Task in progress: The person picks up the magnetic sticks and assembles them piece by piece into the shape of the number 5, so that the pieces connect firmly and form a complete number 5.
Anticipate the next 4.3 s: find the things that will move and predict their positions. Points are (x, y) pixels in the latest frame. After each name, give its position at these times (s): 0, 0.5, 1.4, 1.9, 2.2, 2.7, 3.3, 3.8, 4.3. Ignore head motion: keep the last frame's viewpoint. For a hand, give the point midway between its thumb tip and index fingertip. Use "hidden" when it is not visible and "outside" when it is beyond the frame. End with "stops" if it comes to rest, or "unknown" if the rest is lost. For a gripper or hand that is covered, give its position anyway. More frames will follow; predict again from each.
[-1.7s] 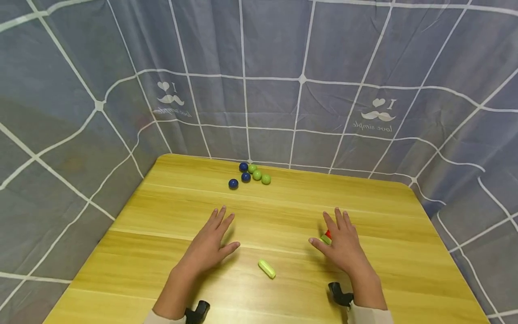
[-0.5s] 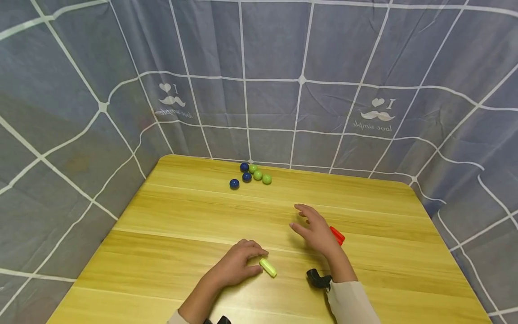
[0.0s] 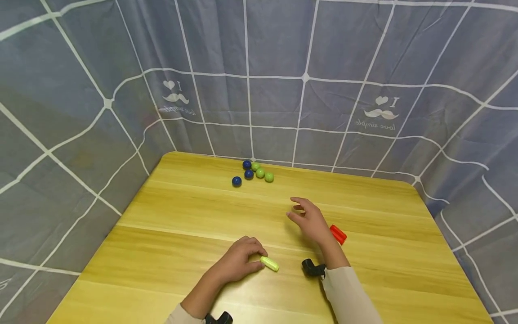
yellow-green magnetic stick: (270, 264) (268, 258) (266, 251) stops
left hand: (264, 263) (262, 259) (260, 253) stops
right hand: (286, 207) (279, 196) (275, 181) (272, 178) (269, 175) (267, 176) (266, 177) (267, 178) (268, 183)

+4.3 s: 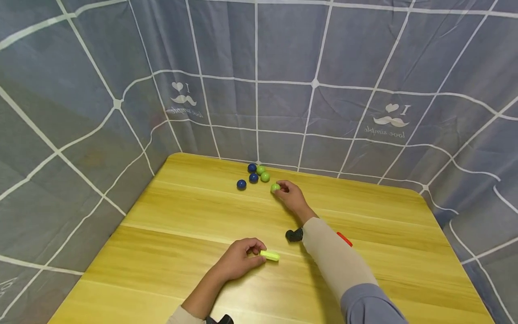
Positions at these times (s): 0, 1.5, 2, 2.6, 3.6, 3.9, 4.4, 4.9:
green magnetic ball: (275, 188) (281, 207) (283, 214) (286, 225) (289, 245) (289, 249) (288, 252) (286, 254)
right hand: (273, 187) (278, 206) (280, 213) (283, 224) (285, 245) (285, 250) (284, 253) (283, 256)

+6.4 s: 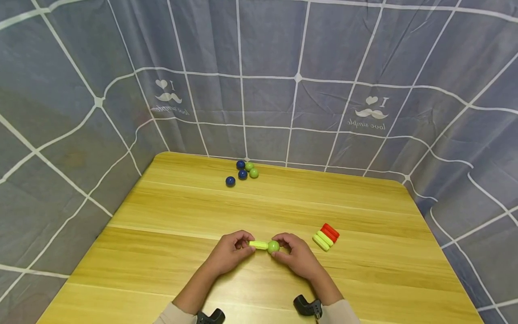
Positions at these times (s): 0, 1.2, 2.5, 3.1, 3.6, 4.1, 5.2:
green magnetic ball: (253, 173) (253, 173) (255, 172) (255, 173) (258, 177) (258, 182) (253, 193)
left hand: (252, 247) (246, 200) (255, 171) (255, 171) (257, 176) (256, 182) (252, 193)

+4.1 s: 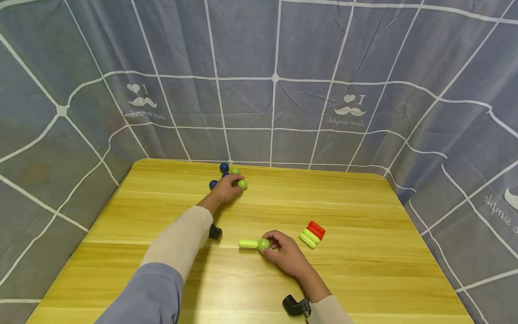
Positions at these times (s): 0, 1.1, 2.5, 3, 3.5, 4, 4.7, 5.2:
yellow-green magnetic stick: (248, 244) (246, 246) (246, 246) (247, 246) (247, 243) (248, 240) (249, 233) (249, 233)
green magnetic ball: (264, 245) (262, 246) (261, 246) (263, 244) (263, 242) (263, 239) (264, 233) (264, 233)
green magnetic ball: (242, 184) (237, 196) (233, 229) (232, 242) (233, 243) (234, 238) stops
left hand: (240, 184) (237, 196) (231, 231) (232, 244) (232, 244) (233, 239) stops
right hand: (259, 247) (258, 247) (258, 247) (259, 245) (260, 243) (261, 239) (266, 236) (292, 234)

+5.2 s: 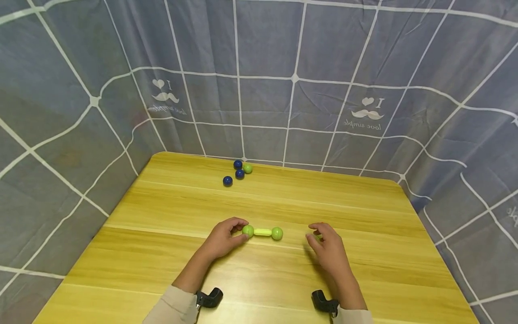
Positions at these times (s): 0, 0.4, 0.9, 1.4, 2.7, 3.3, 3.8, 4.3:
yellow-green magnetic stick: (317, 241) (317, 241) (314, 243) (304, 247) (262, 239) (253, 239) stops
right hand: (305, 233) (310, 241) (309, 244) (300, 247) (260, 237) (251, 237) stops

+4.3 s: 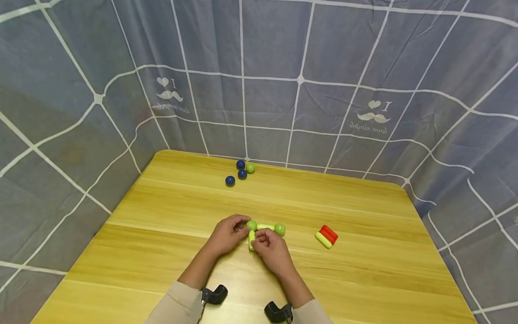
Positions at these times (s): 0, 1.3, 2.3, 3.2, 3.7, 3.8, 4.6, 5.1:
left hand: (247, 225) (247, 226) (247, 226) (247, 227) (248, 226) (248, 226) (247, 225) (247, 208)
right hand: (251, 240) (249, 241) (251, 241) (282, 224) (270, 230) stops

